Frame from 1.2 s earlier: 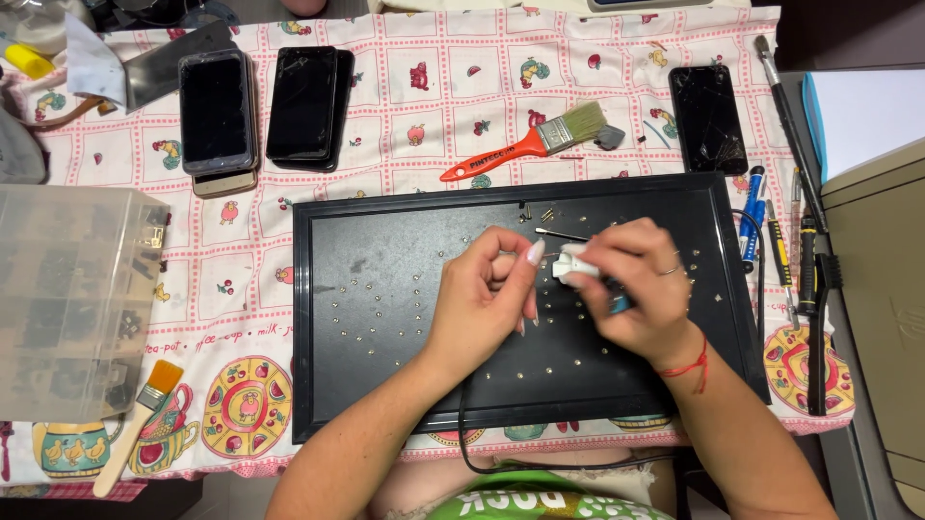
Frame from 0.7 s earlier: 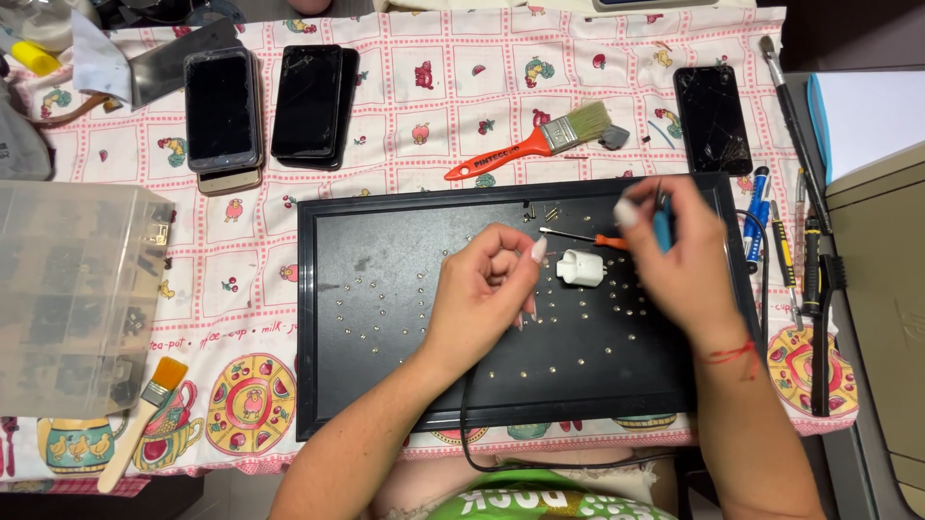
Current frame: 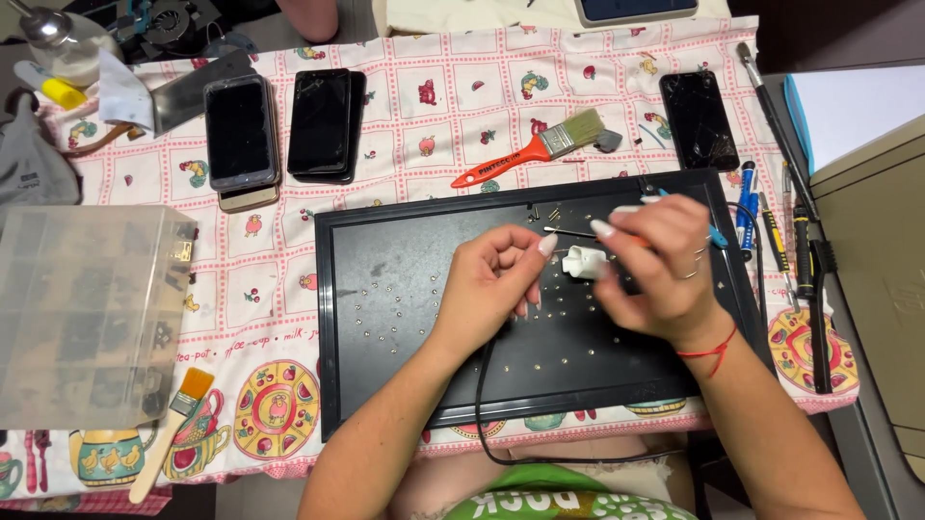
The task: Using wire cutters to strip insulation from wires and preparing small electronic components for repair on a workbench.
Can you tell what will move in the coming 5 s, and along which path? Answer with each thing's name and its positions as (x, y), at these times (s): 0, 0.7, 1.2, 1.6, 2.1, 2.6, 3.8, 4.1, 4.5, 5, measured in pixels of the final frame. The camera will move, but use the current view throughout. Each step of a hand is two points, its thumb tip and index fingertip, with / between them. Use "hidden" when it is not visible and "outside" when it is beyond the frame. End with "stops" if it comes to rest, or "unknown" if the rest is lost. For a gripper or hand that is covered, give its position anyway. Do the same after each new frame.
left hand: (546, 246)/(549, 256) (557, 260)/(559, 262) (554, 256)/(562, 264) (552, 251)/(556, 259) (560, 264)/(560, 264) (556, 259)/(557, 264) (571, 279)/(570, 280) (570, 279)/(568, 280) (555, 263)/(555, 269) (567, 267)/(571, 272)
right hand: (597, 261)/(598, 234) (593, 270)/(595, 285) (579, 256)/(574, 250) (590, 266)/(587, 268) (607, 229)/(597, 276) (658, 215)/(587, 233) (628, 231)/(608, 282) (631, 206)/(600, 268) (600, 267)/(599, 241) (610, 255)/(604, 256)

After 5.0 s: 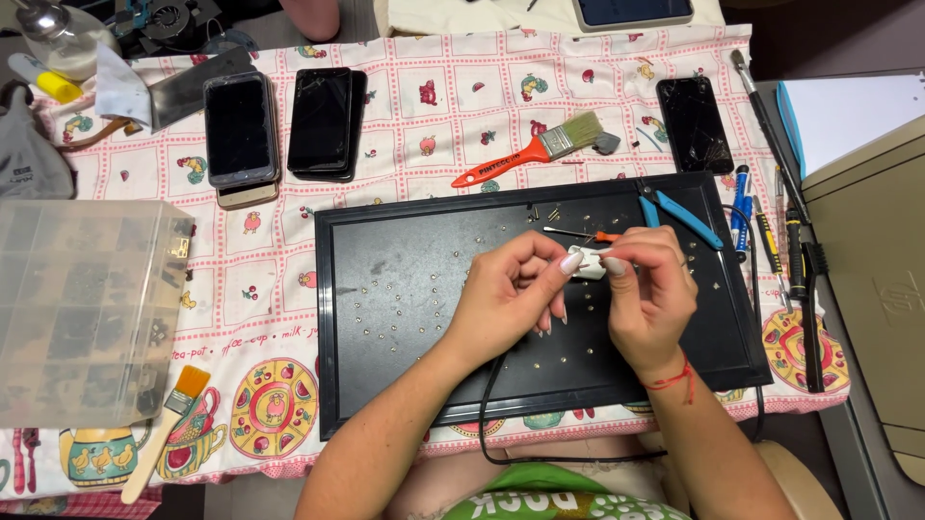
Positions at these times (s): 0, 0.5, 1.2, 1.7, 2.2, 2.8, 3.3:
right hand: (613, 252)/(607, 253) (627, 231)/(609, 269) (600, 260)/(612, 248) (606, 240)/(602, 249) (609, 225)/(595, 253) (618, 202)/(605, 264) (599, 249)/(601, 247)

